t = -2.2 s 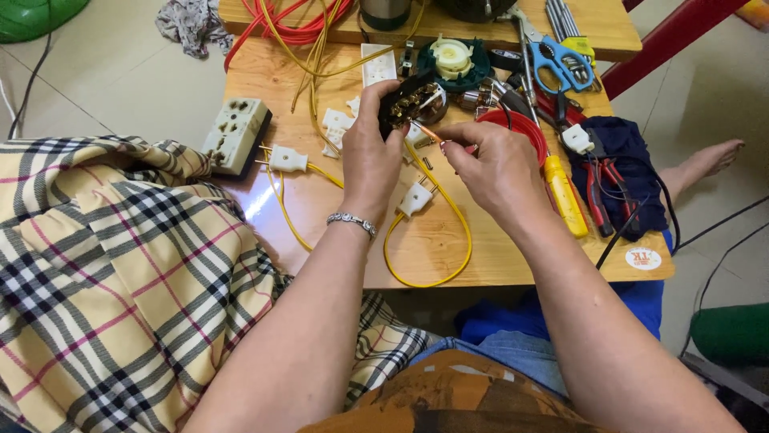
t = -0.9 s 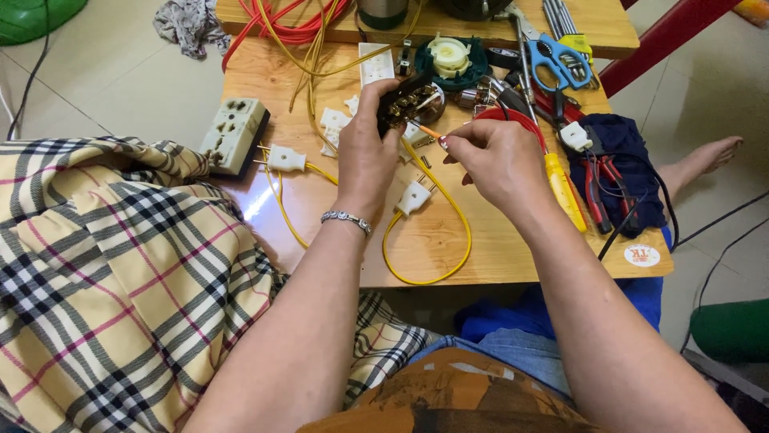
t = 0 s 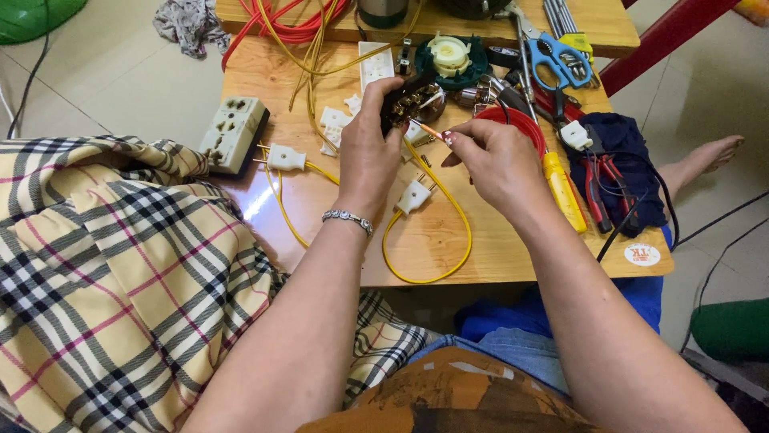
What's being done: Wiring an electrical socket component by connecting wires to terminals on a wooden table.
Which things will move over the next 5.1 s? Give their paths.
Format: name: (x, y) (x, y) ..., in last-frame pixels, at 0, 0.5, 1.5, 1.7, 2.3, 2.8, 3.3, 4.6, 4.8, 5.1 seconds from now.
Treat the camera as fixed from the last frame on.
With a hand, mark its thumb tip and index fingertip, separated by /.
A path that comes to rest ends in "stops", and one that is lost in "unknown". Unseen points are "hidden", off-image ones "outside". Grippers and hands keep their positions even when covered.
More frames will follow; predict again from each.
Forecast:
right hand: (454, 138)/(448, 143) (450, 144)/(453, 144) (446, 147)/(448, 145) (448, 148)/(448, 145) (448, 147)/(442, 144) (445, 145)/(438, 134) (443, 144)/(439, 138) (438, 147)/(432, 134) (436, 144)/(428, 137) (432, 144)/(429, 136)

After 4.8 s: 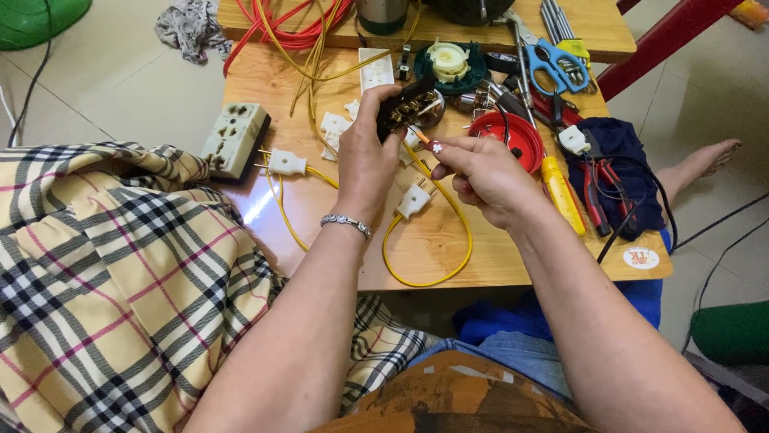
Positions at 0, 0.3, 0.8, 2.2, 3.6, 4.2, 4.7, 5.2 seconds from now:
black socket plate with brass terminals: (406, 108) (401, 107) (383, 93) (445, 106) (408, 90) stops
small orange screwdriver: (427, 141) (425, 138) hidden hidden (450, 160) (430, 127) (434, 134) (436, 129)
yellow cable with white plug: (454, 274) (454, 274) (454, 274) (478, 291) (462, 264) stops
left hand: (400, 131)/(398, 82) (404, 131)/(388, 86) (369, 95)/(352, 93) (430, 128)/(422, 97) (405, 122)/(397, 87) stops
right hand: (435, 149)/(427, 142) (431, 149)/(429, 141) (461, 174)/(453, 151) (442, 135)/(452, 124) (463, 171)/(470, 162) (445, 146)/(435, 135) (451, 140)/(440, 139) (455, 140)/(446, 131)

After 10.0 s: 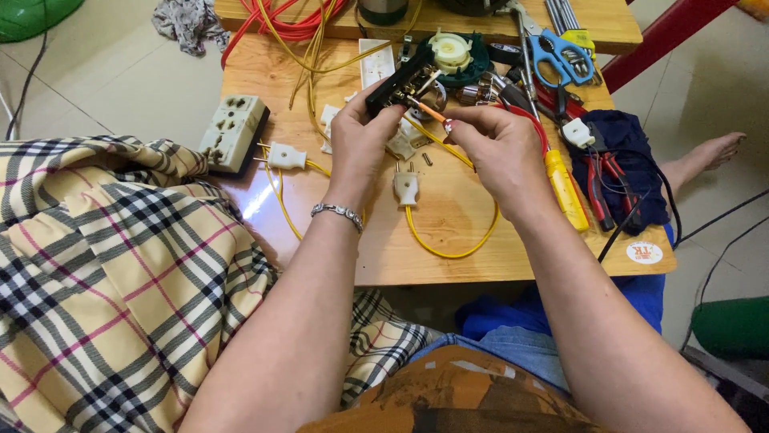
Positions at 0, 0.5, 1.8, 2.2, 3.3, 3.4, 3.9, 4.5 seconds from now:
black socket plate with brass terminals: (401, 82) (404, 85) (407, 87) (407, 86) (405, 84) (405, 85) (386, 87) (367, 94)
small orange screwdriver: (437, 117) (437, 121) (439, 127) (442, 126) (443, 126) (442, 127) (452, 156) (448, 144)
left hand: (402, 112)/(391, 83) (404, 115)/(394, 82) (403, 116)/(396, 79) (402, 117)/(395, 79) (397, 117)/(397, 82) (397, 118)/(397, 83) (365, 96)/(355, 70) (328, 80)/(344, 80)
right hand: (451, 132)/(447, 111) (448, 134)/(442, 116) (444, 142)/(447, 124) (447, 140)/(452, 123) (451, 143)/(446, 123) (449, 144)/(444, 125) (456, 172)/(461, 145) (460, 161)/(458, 145)

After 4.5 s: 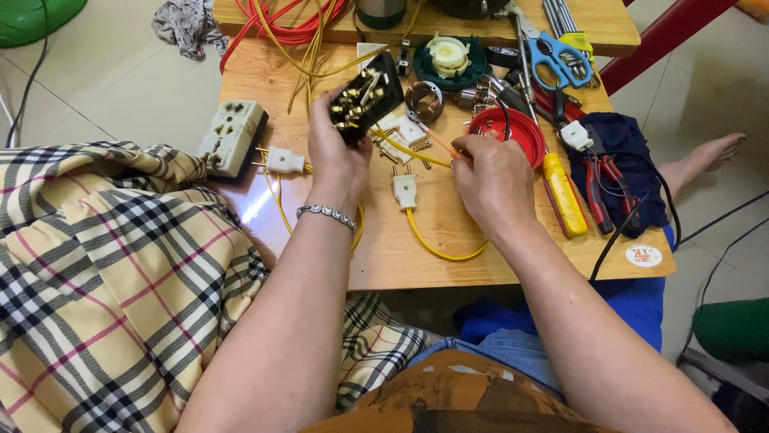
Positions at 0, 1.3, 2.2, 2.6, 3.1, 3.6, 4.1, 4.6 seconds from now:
black socket plate with brass terminals: (365, 97) (362, 142) (367, 147) (366, 146) (385, 175) (397, 193) stops
yellow cable with white plug: (466, 257) (471, 270) (473, 270) (474, 271) (476, 270) (480, 274) (483, 275) (488, 282)
left hand: (326, 85)/(342, 84) (370, 123)/(396, 115) (367, 122)/(393, 116) (366, 123)/(391, 116) (370, 91)/(385, 98) (401, 99)/(406, 92) (425, 126)/(424, 117) (425, 131)/(406, 146)
right hand: (458, 164)/(456, 147) (407, 151)/(399, 141) (408, 150)/(403, 139) (412, 148)/(406, 141) (439, 135)/(435, 128) (450, 133)/(438, 132) (445, 135)/(439, 132) (422, 165)/(425, 153)

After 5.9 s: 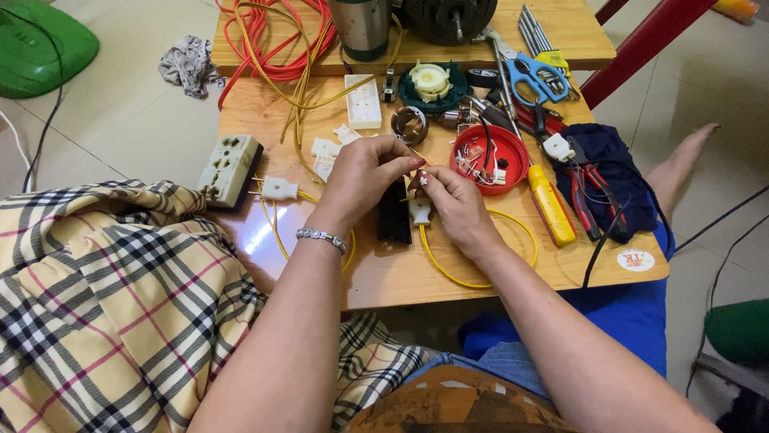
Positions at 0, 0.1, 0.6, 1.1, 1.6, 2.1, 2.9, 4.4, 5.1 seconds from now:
left hand: (415, 165)/(413, 164) (414, 164)/(412, 163) (414, 164)/(410, 163) (413, 165)/(409, 163) (408, 171)/(407, 171) (413, 178)/(413, 169) (412, 157)/(395, 163) (416, 164)/(410, 163) (419, 158)/(414, 157)
right hand: (421, 177)/(409, 182) (423, 175)/(413, 181) (420, 179)/(422, 177) (427, 170)/(416, 183) (425, 162)/(425, 193) (424, 165)/(425, 196) (423, 178)/(421, 172) (432, 163)/(424, 186) (424, 175)/(416, 181)

